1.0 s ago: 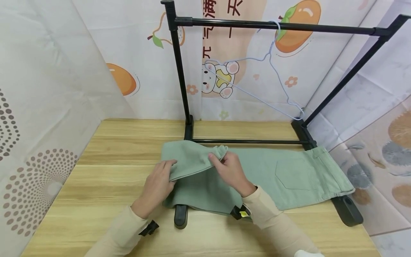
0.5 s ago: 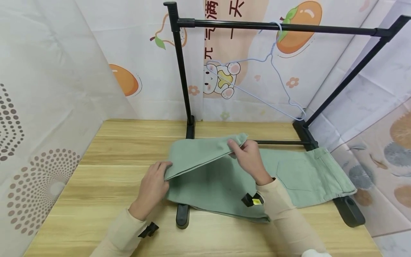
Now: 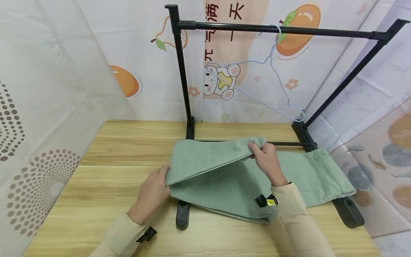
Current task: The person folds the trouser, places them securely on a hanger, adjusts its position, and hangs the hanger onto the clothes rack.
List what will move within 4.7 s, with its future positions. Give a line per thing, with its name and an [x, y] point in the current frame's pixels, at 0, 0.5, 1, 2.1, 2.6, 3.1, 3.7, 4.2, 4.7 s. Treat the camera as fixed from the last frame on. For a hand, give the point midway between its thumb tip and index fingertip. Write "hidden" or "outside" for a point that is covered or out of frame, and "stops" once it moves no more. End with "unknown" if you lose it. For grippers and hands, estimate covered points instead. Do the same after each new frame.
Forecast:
green trousers: [247, 178] [243, 179] [218, 179] [223, 180] [229, 180] [238, 180] [240, 188] [236, 189] [233, 187]
left hand: [162, 178] [159, 168] [125, 163] [134, 174] [150, 176] [162, 176] [163, 183] stops
right hand: [248, 146] [250, 143] [223, 134] [246, 141] [269, 140] [296, 144] [301, 188] [286, 177] [279, 176]

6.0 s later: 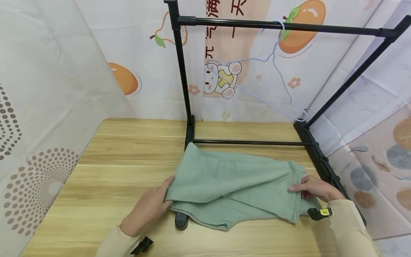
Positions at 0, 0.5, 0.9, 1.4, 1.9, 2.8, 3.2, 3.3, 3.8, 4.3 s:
green trousers: [239, 187] [240, 188] [240, 187] [239, 188] [239, 189] [241, 186] [240, 185] [240, 185] [237, 175] [239, 175]
left hand: [170, 191] [171, 191] [175, 190] [180, 156] [192, 145] [187, 143] [185, 147] [184, 150] [176, 150] [177, 167]
right hand: [295, 191] [302, 198] [303, 191] [296, 170] [294, 171] [300, 169] [303, 181] [303, 182] [292, 161] [299, 176]

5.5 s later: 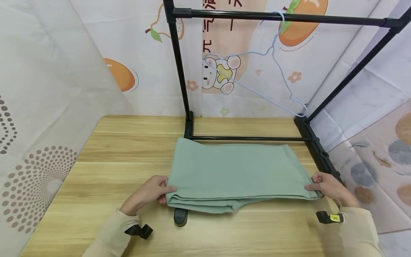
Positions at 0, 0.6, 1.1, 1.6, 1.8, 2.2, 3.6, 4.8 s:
left hand: [171, 194] [174, 154] [181, 142] [179, 140] [180, 139] [179, 142] [177, 191] [175, 205]

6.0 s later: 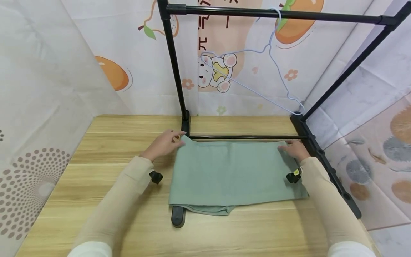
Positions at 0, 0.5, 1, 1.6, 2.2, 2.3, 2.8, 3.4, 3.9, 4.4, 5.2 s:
left hand: [183, 138] [178, 139] [178, 136] [178, 151] [184, 141] [183, 142] [181, 138] [177, 160] [178, 184] [171, 194] [179, 144]
right hand: [284, 144] [289, 148] [291, 149] [294, 169] [283, 151] [284, 151] [287, 153] [295, 166] [299, 178] [304, 185] unknown

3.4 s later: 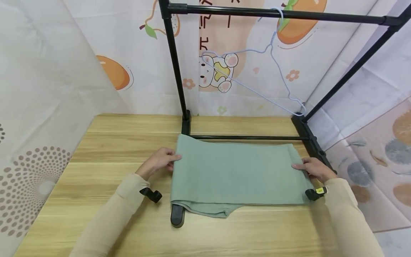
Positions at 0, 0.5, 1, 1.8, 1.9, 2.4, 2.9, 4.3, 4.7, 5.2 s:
left hand: [177, 160] [178, 184] [170, 194] [180, 144] [179, 145] [177, 147] [177, 158] stops
right hand: [295, 167] [299, 179] [304, 186] unknown

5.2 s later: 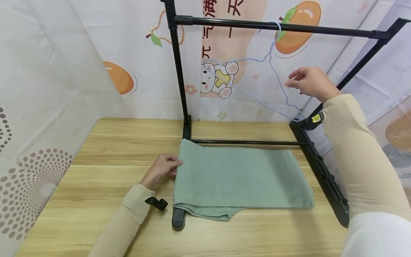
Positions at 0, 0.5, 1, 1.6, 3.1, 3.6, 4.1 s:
light blue wire hanger: [261, 79] [261, 79] [260, 80] [259, 81] [259, 120] [247, 148] [231, 165]
right hand: [289, 79] [272, 66] [263, 62] [260, 53] [264, 100] [255, 129] [245, 145]

